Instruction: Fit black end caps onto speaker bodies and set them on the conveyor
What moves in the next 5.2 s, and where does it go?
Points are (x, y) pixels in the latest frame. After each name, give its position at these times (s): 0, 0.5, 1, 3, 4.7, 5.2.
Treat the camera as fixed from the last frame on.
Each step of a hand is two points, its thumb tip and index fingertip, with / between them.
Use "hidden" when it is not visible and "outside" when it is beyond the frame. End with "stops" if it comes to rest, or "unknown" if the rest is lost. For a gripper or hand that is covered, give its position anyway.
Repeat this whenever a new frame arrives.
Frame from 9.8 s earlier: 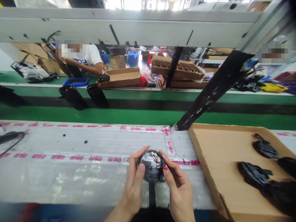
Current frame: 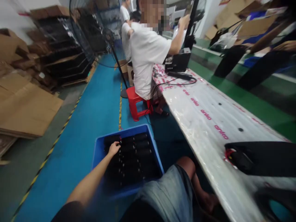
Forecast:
black speaker body with wires: hidden (112, 140) (131, 158) outside hidden hidden
black speaker body with wires: hidden hidden hidden (159, 131) (241, 147) (241, 147)
left hand: (124, 142)/(122, 140) (116, 137)/(114, 135) (133, 154)/(133, 152) (167, 113)/(173, 106) (122, 141)/(121, 139) (119, 146)/(117, 144)

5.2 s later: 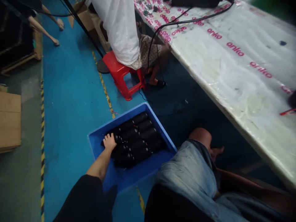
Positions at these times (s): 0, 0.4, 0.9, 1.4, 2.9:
black speaker body with wires: (110, 139) (134, 151) (180, 179) (184, 181) hidden
left hand: (118, 136)/(115, 133) (134, 148)/(132, 144) (141, 152)/(138, 149) (132, 158)/(129, 154) unknown

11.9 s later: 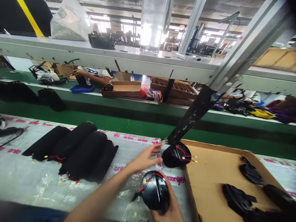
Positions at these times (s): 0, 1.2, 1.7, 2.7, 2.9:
black speaker body with wires: hidden (143, 175) (144, 178) (145, 185) (145, 185)
left hand: (163, 162)/(162, 147) (146, 173)/(155, 169) (149, 175)/(154, 159) (144, 165)/(143, 170) (144, 166)/(146, 167)

